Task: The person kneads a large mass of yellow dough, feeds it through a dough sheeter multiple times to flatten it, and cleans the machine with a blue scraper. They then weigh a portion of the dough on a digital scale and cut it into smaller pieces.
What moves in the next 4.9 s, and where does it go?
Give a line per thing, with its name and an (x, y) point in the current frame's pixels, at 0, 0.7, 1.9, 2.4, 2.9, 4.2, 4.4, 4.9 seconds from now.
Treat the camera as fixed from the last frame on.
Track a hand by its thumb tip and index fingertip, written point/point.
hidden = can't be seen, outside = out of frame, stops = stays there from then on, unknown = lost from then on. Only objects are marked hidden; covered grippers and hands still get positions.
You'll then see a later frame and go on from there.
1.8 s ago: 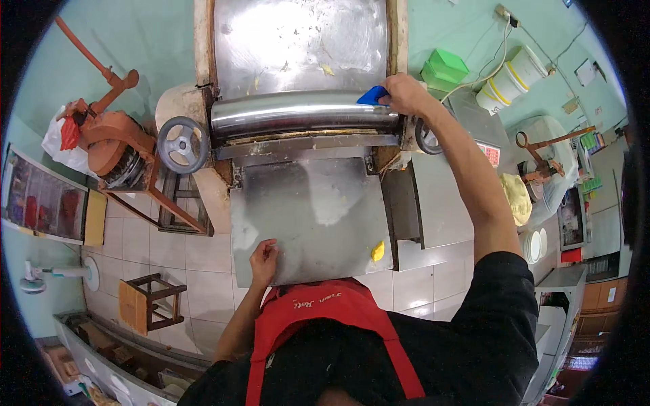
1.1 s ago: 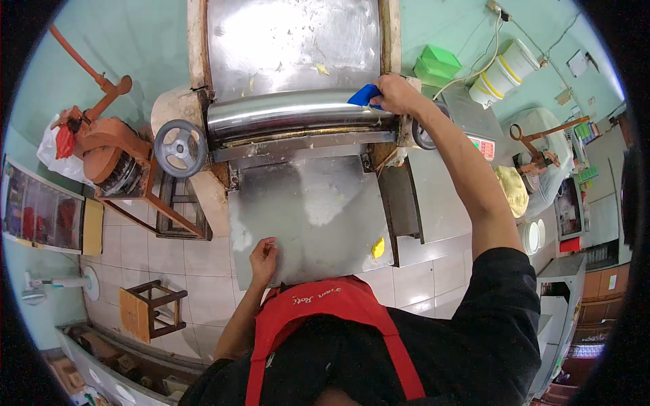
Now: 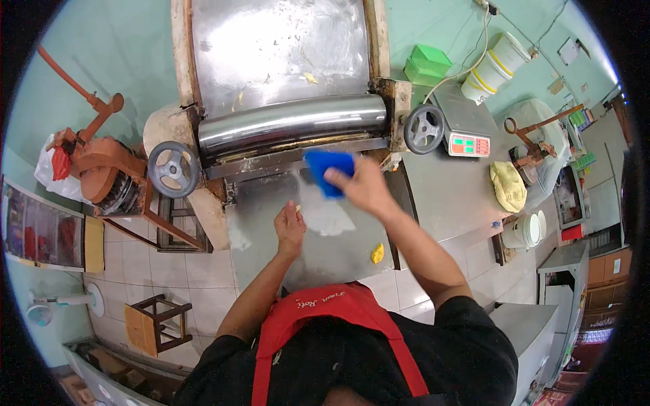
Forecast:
blue plastic scraper: (329, 171) (347, 109) (367, 69) (274, 78) (358, 43) (298, 76) (286, 73) (366, 151)
small clump of dough scraps: (310, 78) (310, 78) (310, 78) (325, 55) (338, 37) (179, 115) (156, 134) (245, 221)
left hand: (289, 204)/(300, 213) (272, 245)/(273, 253) (214, 194)/(217, 192) (176, 127)/(164, 135) (174, 133)/(165, 130) (162, 131)/(159, 116) (156, 132)/(146, 119) (233, 204)/(242, 206)
right hand: (330, 169)/(334, 163) (359, 117)/(362, 118) (365, 69)/(375, 66) (268, 76)/(279, 73) (349, 39)/(356, 37) (299, 74)/(304, 64) (285, 79)/(294, 71) (362, 150)/(369, 148)

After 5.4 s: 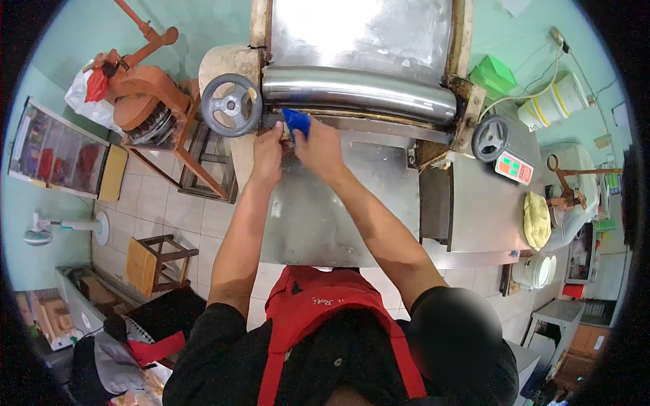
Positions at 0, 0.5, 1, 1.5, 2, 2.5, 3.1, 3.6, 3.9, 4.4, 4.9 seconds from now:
blue plastic scraper: (297, 123) (394, 134) (342, 176) (427, 181) (396, 191) (328, 146) (318, 140) (372, 162) (363, 193) (313, 189) (341, 224)
small clump of dough scraps: (284, 136) (292, 134) (286, 162) (285, 219) hidden hidden hidden hidden hidden hidden (260, 208)
left hand: (279, 124)/(288, 130) (282, 125)/(288, 132) (283, 150)/(289, 152) (282, 207)/(287, 210) (277, 212)/(276, 209) (277, 206)/(274, 204) (286, 203)/(280, 198) (275, 197)/(274, 193) (262, 196)/(262, 196) (260, 199)/(261, 198) (254, 203)/(262, 200)
right hand: (301, 129)/(309, 124) (389, 131)/(399, 132) (351, 170)/(352, 168) (440, 165)/(433, 174) (398, 182)/(402, 181) (335, 152)/(336, 147) (322, 150)/(324, 147) (363, 161)/(374, 161) (364, 191)/(374, 193) (314, 197)/(324, 195) (338, 220)/(348, 222)

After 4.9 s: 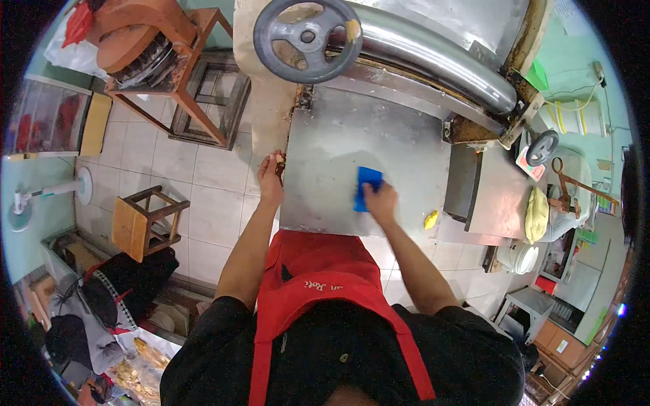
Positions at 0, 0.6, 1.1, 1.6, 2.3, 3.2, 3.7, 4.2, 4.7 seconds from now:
blue plastic scraper: (368, 189) (411, 210) (431, 149) (399, 122) (327, 79) (320, 207) (455, 256) (452, 302) (489, 288)
small clump of dough scraps: (279, 161) (279, 170) (280, 180) (259, 193) (267, 251) hidden hidden hidden (522, 223)
left hand: (272, 155)/(280, 152) (269, 161)/(281, 162) (274, 168)/(279, 166) (247, 183)/(259, 184) (251, 245)/(260, 242) (300, 181)/(309, 187) (399, 261)/(394, 269) (469, 256)/(463, 260) (528, 220)/(523, 220)
right hand: (366, 184)/(375, 187) (404, 203)/(409, 207) (415, 142)/(419, 146) (402, 127)/(405, 120) (339, 90)/(344, 84) (316, 202)/(317, 200) (456, 253)/(455, 248) (454, 300)/(452, 297) (489, 286)/(487, 285)

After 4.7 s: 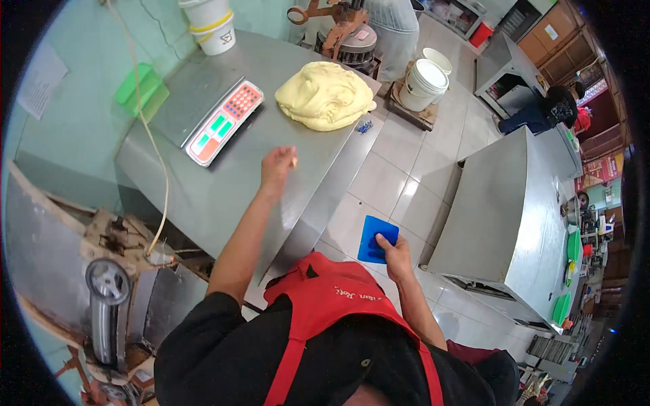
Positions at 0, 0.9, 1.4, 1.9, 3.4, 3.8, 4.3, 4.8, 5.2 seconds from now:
blue plastic scraper: (378, 240) (396, 112) (382, 102) (296, 170) (281, 180) (272, 187) (211, 103) (187, 128) (173, 103)
left hand: (292, 147)/(294, 153) (324, 124)/(303, 103) (371, 122)/(362, 102) (289, 177)/(271, 183) (195, 117)/(179, 118) (206, 176)/(186, 187) (213, 201)/(190, 203) stops
right hand: (377, 236)/(376, 235) (398, 116)/(397, 111) (385, 106)/(379, 102) (336, 144)/(322, 138) (324, 135)/(316, 134) (285, 193)/(263, 166) (221, 87)/(216, 86) (192, 104)/(187, 105) (191, 108)/(188, 109)

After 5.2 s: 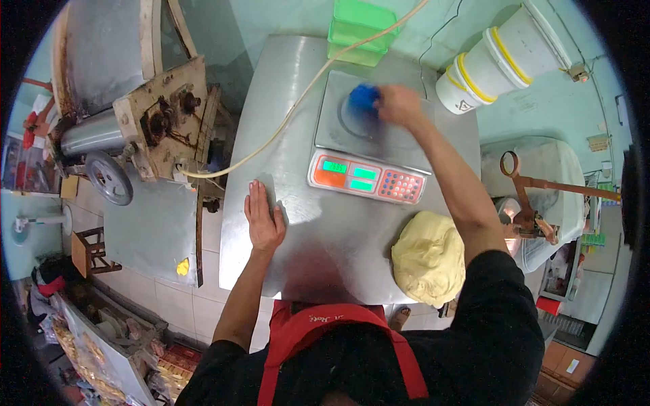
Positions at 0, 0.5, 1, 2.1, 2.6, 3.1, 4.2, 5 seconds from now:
blue plastic scraper: (365, 99) (367, 134) (439, 177) (414, 274) (381, 278) (341, 284) (447, 280) (462, 214)
left hand: (274, 208)/(258, 186) (274, 208)/(258, 186) (411, 148)/(413, 123) (402, 129)/(402, 107) (349, 227)/(347, 194) (193, 273)/(176, 268) (386, 116)/(382, 92) (443, 240)/(436, 221)
right hand: (368, 121)/(365, 114) (392, 123)/(392, 116) (435, 184)/(439, 179) (408, 279)/(410, 272) (380, 280)/(384, 273) (346, 282)/(350, 272) (446, 280)/(442, 277) (448, 220)/(447, 217)

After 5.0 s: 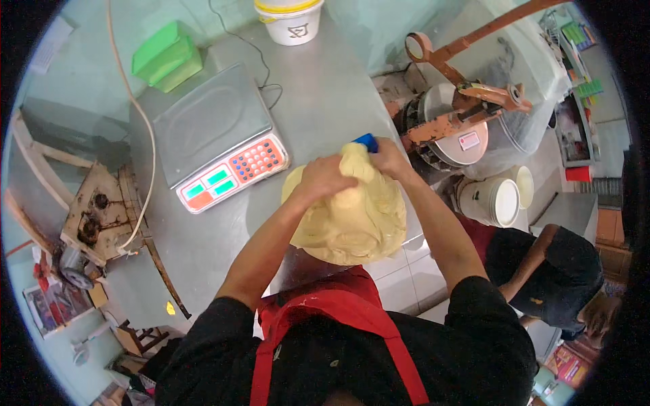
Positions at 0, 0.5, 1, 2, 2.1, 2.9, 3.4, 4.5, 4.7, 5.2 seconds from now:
blue plastic scraper: (366, 143) (278, 194) (276, 222) (425, 201) (425, 214) (372, 224) (404, 256) (326, 297) (337, 297) (261, 226)
large mass of yellow dough: (347, 210) (322, 246) (327, 244) (318, 240) (317, 237) (309, 225) (312, 216) (312, 216) (312, 216) (322, 222)
left hand: (352, 185)/(338, 168) (277, 260)/(247, 241) (289, 261)/(276, 247) (383, 267)/(401, 248) (383, 260)/(399, 245) (338, 258)/(331, 224) (288, 242)/(261, 214) (220, 265)/(204, 247) (249, 253)/(228, 222) (276, 269)/(267, 257)
right hand: (360, 156)/(362, 152) (292, 201)/(289, 192) (286, 220)/(283, 208) (425, 196)/(432, 189) (424, 209)/(431, 202) (373, 219)/(381, 220) (402, 254)/(407, 251) (324, 300)/(333, 292) (335, 297)/(346, 287) (267, 233)/(272, 225)

